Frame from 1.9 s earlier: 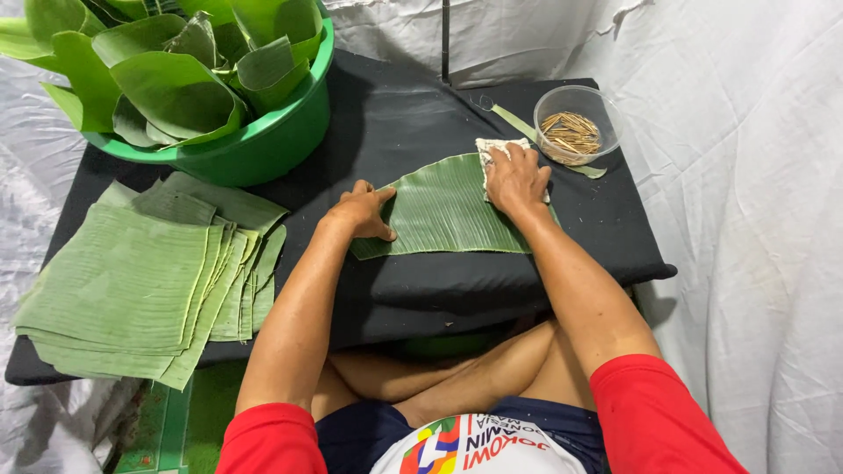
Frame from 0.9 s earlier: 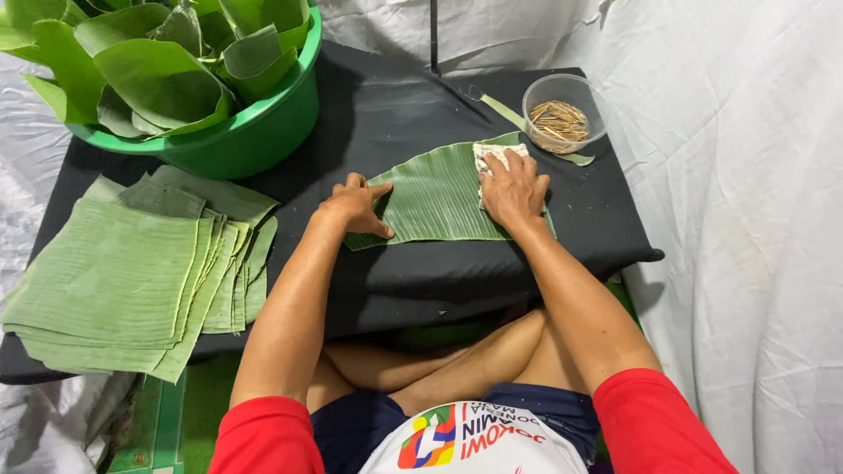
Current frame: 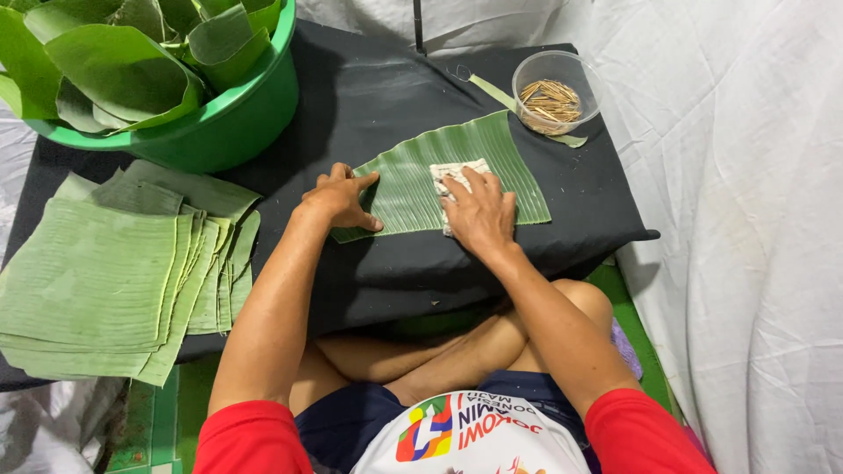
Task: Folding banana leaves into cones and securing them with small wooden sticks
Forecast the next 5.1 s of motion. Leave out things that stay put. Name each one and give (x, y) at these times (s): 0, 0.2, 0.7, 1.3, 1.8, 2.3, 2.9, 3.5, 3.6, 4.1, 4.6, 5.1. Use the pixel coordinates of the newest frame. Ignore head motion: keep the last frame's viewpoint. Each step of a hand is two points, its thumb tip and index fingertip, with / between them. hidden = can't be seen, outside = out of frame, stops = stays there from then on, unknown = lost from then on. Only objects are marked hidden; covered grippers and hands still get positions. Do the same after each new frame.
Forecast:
tapered banana leaf piece: (435, 182) (442, 182) (449, 177) (446, 179) (458, 177) (442, 182) (449, 183) (438, 190) (423, 180) (411, 177) (424, 213) (412, 200)
white checkered cloth: (461, 188) (486, 187) (410, 199) (517, 175) (408, 172) (486, 148) (554, 179) (573, 180) (572, 180) (585, 193) stops
left hand: (378, 229)/(374, 178) (379, 228)/(375, 179) (377, 227)/(375, 178) (381, 226)/(377, 179) (378, 229)/(375, 178) (380, 230)/(377, 179) (400, 187)/(379, 156) (374, 171)/(371, 164) (362, 172)/(358, 167) (380, 206)/(376, 197) (371, 227)/(380, 210) (440, 276)/(426, 196)
right hand: (447, 201)/(447, 180) (469, 200)/(471, 180) (395, 217)/(393, 196) (504, 186)/(506, 169) (396, 189)/(392, 171) (475, 158)/(475, 141) (542, 190)/(542, 172) (550, 187)/(555, 171) (549, 184)/(557, 168) (472, 203)/(479, 184) (486, 189)/(489, 175) (482, 221)/(484, 177)

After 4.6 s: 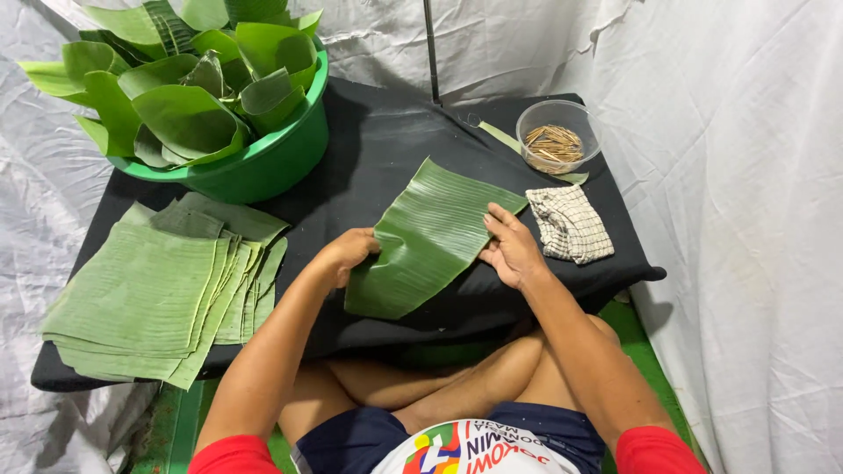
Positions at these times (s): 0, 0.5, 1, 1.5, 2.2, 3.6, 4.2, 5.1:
tapered banana leaf piece: (429, 237) (416, 223) (456, 201) (435, 206) (425, 189) (423, 215) (422, 204) (426, 210)
white checkered cloth: (569, 222) (569, 222) (569, 222) (569, 222) (569, 222) (569, 222) (549, 206) (476, 191)
left hand: (380, 249)/(390, 234) (439, 293)/(428, 220) (376, 237)/(393, 223) (357, 207)/(362, 193) (350, 221)/(348, 204) (342, 220)/(310, 200) (341, 236)/(335, 213) (371, 268)/(371, 238)
right hand: (485, 216)/(490, 204) (480, 244)/(484, 205) (501, 227)/(495, 218) (479, 153)/(470, 123) (458, 227)/(466, 206) (505, 225)/(496, 198) (529, 220)/(542, 191) (495, 205)/(496, 191)

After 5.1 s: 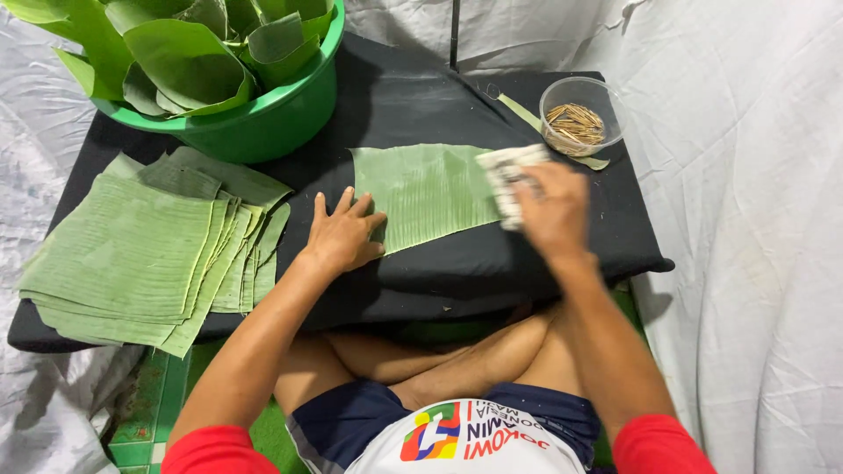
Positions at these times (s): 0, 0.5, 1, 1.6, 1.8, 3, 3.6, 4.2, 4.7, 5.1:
white checkered cloth: (516, 178) (402, 201) (519, 179) (513, 164) (428, 168) (481, 169) (509, 189) (417, 199) (405, 182) (483, 170)
right hand: (518, 192)/(521, 177) (388, 223)/(386, 198) (503, 192)/(509, 172) (509, 174)/(507, 159) (428, 183)/(425, 166) (476, 176)/(472, 163) (497, 198)/(500, 183) (408, 205)/(406, 189) (390, 194)/(386, 176) (470, 175)/(471, 160)

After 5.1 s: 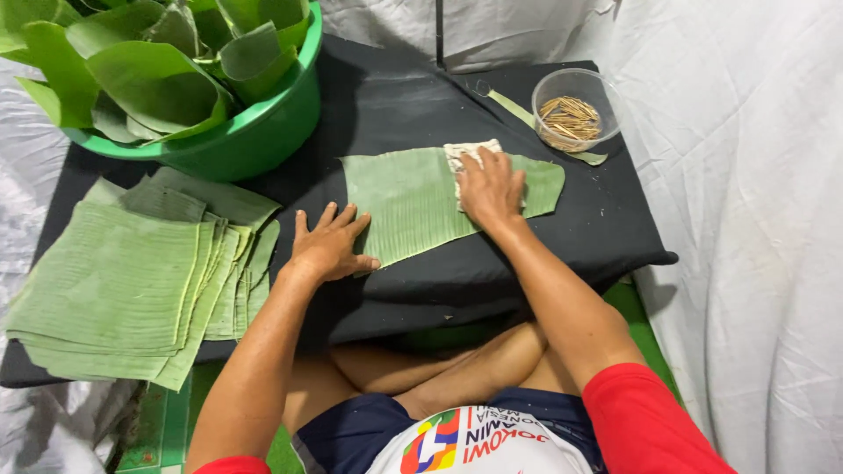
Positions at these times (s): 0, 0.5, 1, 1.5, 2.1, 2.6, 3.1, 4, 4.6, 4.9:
white checkered cloth: (477, 167) (551, 187) (429, 227) (510, 210) (583, 194) (603, 210) stops
left hand: (376, 264)/(365, 217) (380, 262)/(367, 215) (402, 250)/(384, 209) stops
right hand: (463, 172)/(464, 157) (530, 193)/(536, 176) (419, 237)/(414, 217) (505, 216)/(502, 198) (576, 199)/(580, 183) (558, 183)/(560, 166) (523, 188)/(549, 166) (540, 167)/(543, 168) (519, 195)/(539, 184) (526, 199)/(532, 190)

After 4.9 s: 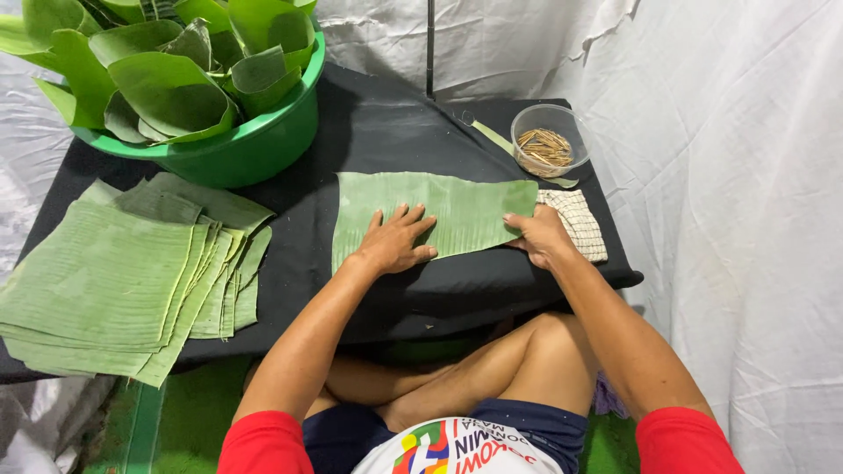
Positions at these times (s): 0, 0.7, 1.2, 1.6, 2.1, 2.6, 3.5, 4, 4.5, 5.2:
tapered banana leaf piece: (429, 213) (416, 216) (419, 229) (422, 236) (414, 239) (414, 243) (414, 255) (410, 251) (413, 250) (421, 245)
left hand: (434, 249)/(433, 219) (425, 236)/(423, 210) (407, 200)/(417, 159) (414, 216)/(432, 198) (406, 192)/(426, 191) (397, 192)/(413, 189) (414, 206)/(418, 195) (406, 194)/(411, 183) (401, 200)/(409, 187) (389, 196)/(404, 180)
right hand: (505, 216)/(510, 208) (495, 235)/(472, 224) (491, 240)/(470, 235) (491, 244)/(471, 236) (500, 240)/(473, 244) (496, 248)/(477, 244) (503, 242)/(482, 244) (504, 231)/(503, 221) (466, 244)/(482, 199) (488, 220)/(468, 201)

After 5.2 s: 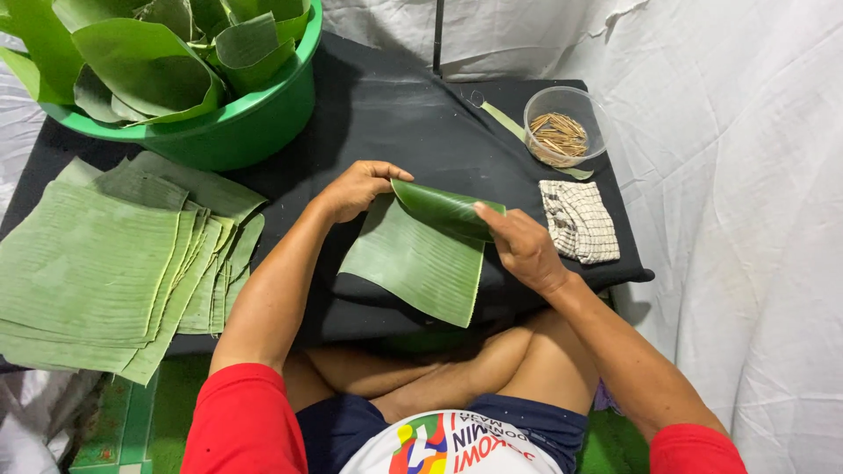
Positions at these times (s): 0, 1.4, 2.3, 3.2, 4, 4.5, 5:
tapered banana leaf piece: (424, 246) (441, 246) (436, 258) (448, 246) (452, 244) (453, 253) (450, 255)
left hand: (391, 191)/(408, 175) (404, 219)/(415, 170) (411, 235)/(415, 217) (429, 251)/(430, 216) (428, 253)/(431, 209) (424, 263)/(430, 224) (421, 263)/(427, 226)
right hand: (496, 224)/(476, 205) (492, 243)/(468, 234) (473, 254)/(468, 253) (484, 215)/(492, 197) (468, 199)/(471, 190) (468, 208)/(468, 187) (479, 217)/(473, 200)

